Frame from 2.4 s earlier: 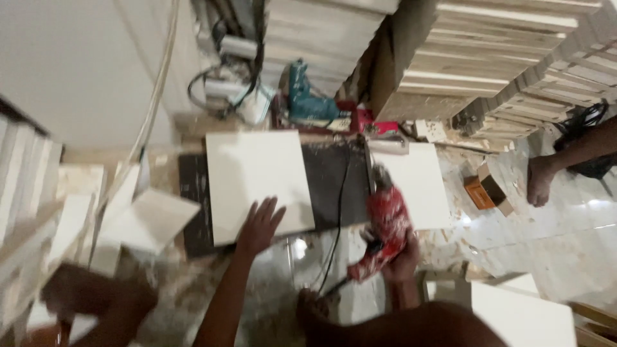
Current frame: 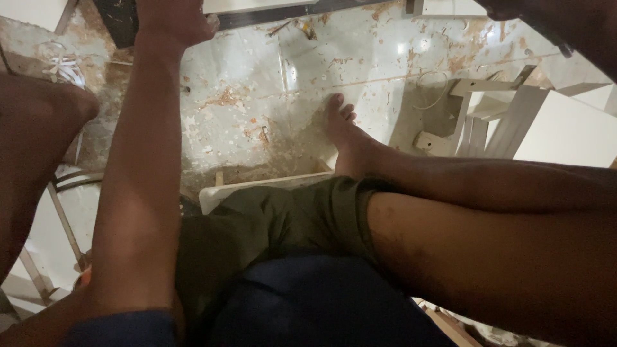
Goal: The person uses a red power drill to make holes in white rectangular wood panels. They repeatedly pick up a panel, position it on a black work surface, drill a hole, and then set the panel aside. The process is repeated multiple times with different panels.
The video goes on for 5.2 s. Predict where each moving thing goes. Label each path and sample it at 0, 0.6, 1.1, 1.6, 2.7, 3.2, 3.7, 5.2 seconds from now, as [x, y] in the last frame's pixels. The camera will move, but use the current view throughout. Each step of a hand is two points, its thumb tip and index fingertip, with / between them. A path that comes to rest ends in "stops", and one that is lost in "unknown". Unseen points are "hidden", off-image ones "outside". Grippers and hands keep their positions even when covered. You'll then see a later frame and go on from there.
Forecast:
red power drill: hidden hidden outside outside outside outside outside [104, 29]

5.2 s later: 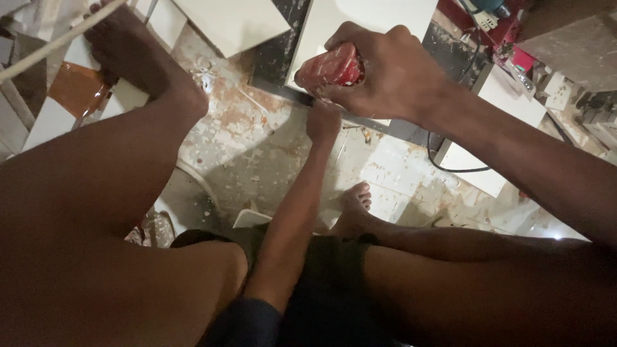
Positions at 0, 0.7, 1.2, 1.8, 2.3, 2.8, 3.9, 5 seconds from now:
red power drill: [330, 69] [305, 58] [291, 50] [307, 53] [330, 47] [325, 45] [321, 47] [479, 132]
left hand: [327, 101]/[326, 108] [331, 106]/[328, 105] [336, 108]/[328, 106] [335, 102]/[330, 107] [331, 105]/[336, 100] [330, 108]/[333, 111] [341, 95]/[327, 101] [272, 74]/[263, 85]
right hand: [327, 94]/[335, 49] [319, 86]/[325, 42] [307, 91]/[316, 52] [311, 79]/[329, 40] [326, 73]/[345, 30] [323, 71]/[341, 33] [308, 65]/[328, 47] [474, 134]/[457, 125]

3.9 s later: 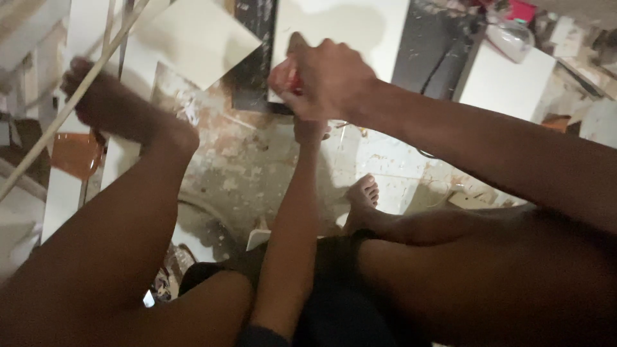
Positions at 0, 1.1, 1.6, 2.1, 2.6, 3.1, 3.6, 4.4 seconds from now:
red power drill: [286, 77] [482, 110] [463, 109] [463, 106] [464, 120] stops
white wood panels: [339, 34] [339, 34] [339, 34] [339, 34] [343, 22] [378, 33] [609, 105] outside
left hand: [332, 87]/[319, 94] [257, 79]/[251, 91] [262, 76]/[252, 80] [259, 79]/[251, 85] [253, 84]/[240, 83] [279, 61]/[267, 66] unknown
right hand: [284, 81]/[302, 56] [480, 106]/[461, 99] [463, 108]/[445, 104] [471, 105]/[436, 130] [371, 112]/[379, 104] [396, 94]/[394, 107] [546, 136]/[544, 136] [541, 173]/[535, 175]

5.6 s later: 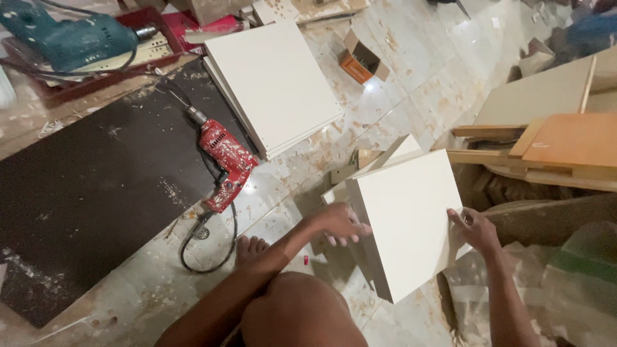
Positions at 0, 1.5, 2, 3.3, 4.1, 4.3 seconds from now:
white wood panels: [410, 222] [303, 151] [106, 179] [80, 181] stops
left hand: [370, 230]/[355, 232] [229, 172]/[223, 169] [118, 242]/[130, 235] [152, 241]/[166, 245] [147, 244]/[168, 237] [148, 241]/[167, 233]
right hand: [451, 210]/[456, 220] [344, 162]/[354, 144] [66, 181]/[111, 165] outside outside outside

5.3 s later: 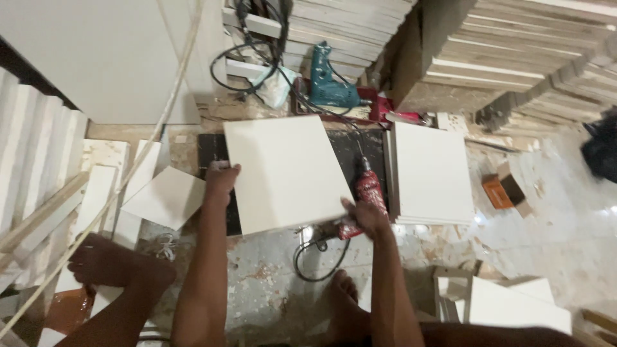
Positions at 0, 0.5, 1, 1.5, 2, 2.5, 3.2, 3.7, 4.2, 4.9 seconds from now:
red power drill: [369, 195] [369, 195] [369, 195] [369, 195] [369, 195] [369, 195] [373, 193] [403, 190] [428, 154] [358, 195]
white wood panels: [287, 173] [276, 159] [275, 159] [274, 157] [276, 159] stops
left hand: [239, 160]/[227, 161] [242, 156]/[227, 150] [240, 160]/[221, 152] [228, 228]/[220, 217] [229, 225]/[223, 218] [228, 221]/[222, 218] [316, 220]/[326, 204] [326, 212]/[328, 209] [313, 221]/[315, 194] [302, 217]/[310, 187]
right hand: [346, 201]/[348, 209] [318, 198]/[327, 211] [318, 196]/[328, 205] [316, 216]/[326, 205] [324, 214]/[329, 213] [338, 208]/[339, 206] [387, 198]/[361, 199] [424, 204]/[384, 185] [422, 147]/[431, 145] [354, 212]/[360, 192]

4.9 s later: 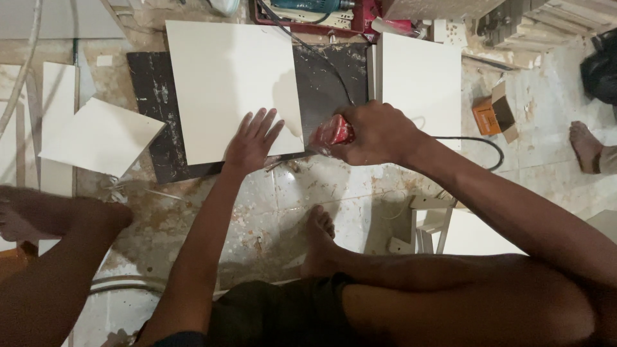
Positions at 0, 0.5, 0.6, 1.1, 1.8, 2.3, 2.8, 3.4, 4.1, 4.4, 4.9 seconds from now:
red power drill: [334, 133] [331, 132] [330, 131] [324, 140] [318, 138] [314, 143] [329, 125] [326, 125] [320, 124] stops
right hand: [329, 154]/[338, 129] [326, 150]/[334, 130] [327, 150]/[335, 130] [317, 155]/[333, 135] [315, 158]/[330, 143] [307, 152]/[325, 141] [316, 148]/[340, 141] [319, 141]/[340, 132] [316, 138]/[333, 130] [313, 139]/[330, 128] [311, 137]/[327, 129]

